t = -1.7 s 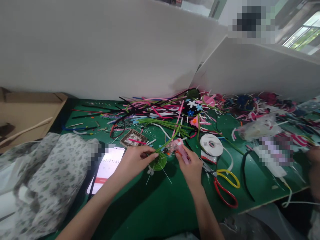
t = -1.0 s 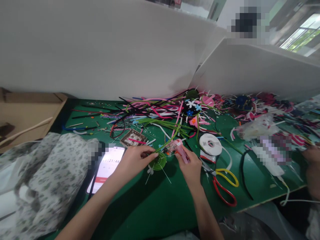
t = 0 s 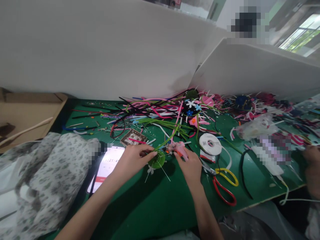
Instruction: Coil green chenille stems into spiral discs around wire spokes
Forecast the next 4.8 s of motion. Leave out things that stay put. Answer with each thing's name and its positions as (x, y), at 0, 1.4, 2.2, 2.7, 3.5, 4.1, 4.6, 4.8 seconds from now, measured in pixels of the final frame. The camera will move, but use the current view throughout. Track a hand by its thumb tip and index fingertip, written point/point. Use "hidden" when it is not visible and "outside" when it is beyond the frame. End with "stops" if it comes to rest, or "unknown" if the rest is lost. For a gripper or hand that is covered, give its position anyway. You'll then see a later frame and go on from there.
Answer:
green chenille spiral disc with wire spokes: (157, 159) (158, 166) (157, 166) (156, 165) (156, 165) (154, 163) stops
left hand: (156, 152)/(155, 153) (157, 159)/(157, 161) (157, 158)/(158, 160) (155, 156)/(155, 157) (156, 156)/(155, 158) (153, 155)/(152, 154) stops
right hand: (178, 153)/(182, 148) (165, 154)/(163, 157) (170, 149)/(167, 153) (168, 150)/(170, 152) (172, 157)/(175, 141) (180, 153)/(184, 156) (184, 154)/(184, 153) (193, 159)/(191, 158)

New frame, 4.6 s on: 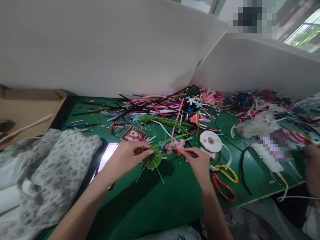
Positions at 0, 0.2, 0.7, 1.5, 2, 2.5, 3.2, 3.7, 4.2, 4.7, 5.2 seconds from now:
right hand: (184, 150)/(184, 150) (193, 155)/(191, 155) (185, 166)/(188, 162) (174, 152)/(177, 146) (178, 150)/(178, 154) (172, 156)/(179, 157) (176, 156)/(178, 156) (176, 157)/(184, 153) (179, 150)/(178, 149) (181, 148)/(180, 153) (178, 149)/(179, 154)

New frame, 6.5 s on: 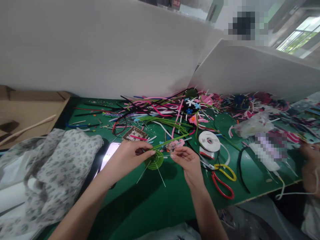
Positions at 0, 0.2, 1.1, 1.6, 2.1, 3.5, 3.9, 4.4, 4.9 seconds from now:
green chenille spiral disc with wire spokes: (155, 160) (155, 161) (153, 160) (150, 158) stops
left hand: (154, 151)/(153, 152) (154, 152)/(154, 153) (152, 152)/(152, 152) (149, 150)/(149, 149) stops
right hand: (171, 156)/(176, 150) (171, 159)/(178, 150) (168, 158)/(171, 156) (165, 150)/(166, 146) (162, 149)/(164, 148) (160, 150)/(163, 150) (161, 150)/(163, 149) (160, 150)/(161, 151) (162, 148)/(162, 148)

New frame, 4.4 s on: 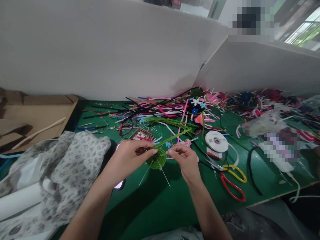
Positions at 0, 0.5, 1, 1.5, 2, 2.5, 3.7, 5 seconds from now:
green chenille spiral disc with wire spokes: (158, 159) (158, 159) (158, 159) (157, 159) (157, 160) (157, 159) (157, 159) (167, 166)
left hand: (157, 150)/(155, 151) (157, 150)/(155, 150) (157, 150)/(156, 151) (157, 150)/(156, 151) (157, 150)/(155, 151) (156, 151)/(155, 151) (156, 151)/(155, 152) (165, 156)/(168, 156)

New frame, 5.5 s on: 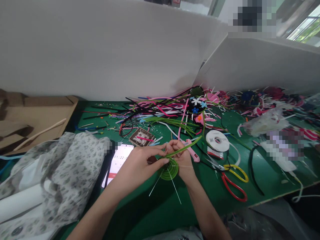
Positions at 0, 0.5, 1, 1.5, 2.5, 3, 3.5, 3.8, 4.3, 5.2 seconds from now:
green chenille spiral disc with wire spokes: (169, 169) (167, 170) (167, 171) (164, 168) (161, 158) (166, 152) (167, 171) (161, 168) (161, 159) (150, 146)
left hand: (167, 159)/(171, 160) (166, 160)/(169, 160) (167, 162)/(170, 161) (163, 158)/(166, 157) (159, 151)/(158, 150) (164, 159)/(162, 142) (162, 163)/(164, 155) (160, 160)/(160, 148) (157, 155)/(156, 156) (144, 141)/(141, 140)
right hand: (166, 145)/(168, 147) (167, 147)/(169, 142) (168, 144)/(168, 147) (178, 155)/(173, 144) (171, 155)/(175, 151) (174, 145)/(178, 144) (164, 161)/(164, 158) (160, 156)/(159, 155) (162, 148)/(158, 147) (177, 146)/(177, 138)

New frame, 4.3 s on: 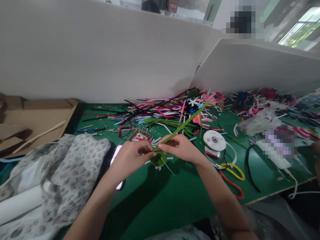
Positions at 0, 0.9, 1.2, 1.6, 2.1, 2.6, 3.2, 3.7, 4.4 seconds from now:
green chenille spiral disc with wire spokes: (158, 158) (148, 145) (155, 149) (157, 151) (157, 152) (159, 155) stops
left hand: (155, 154)/(154, 155) (142, 141)/(139, 140) (151, 144)/(148, 146) (154, 145)/(151, 148) (154, 146)/(149, 150) (156, 149)/(153, 152) stops
right hand: (159, 147)/(156, 146) (174, 145)/(174, 138) (182, 144)/(181, 142) (189, 149)/(187, 154) (182, 150)/(188, 143) (184, 148)/(190, 138) (182, 148)/(188, 139) (183, 147)/(189, 139) (184, 148)/(192, 140)

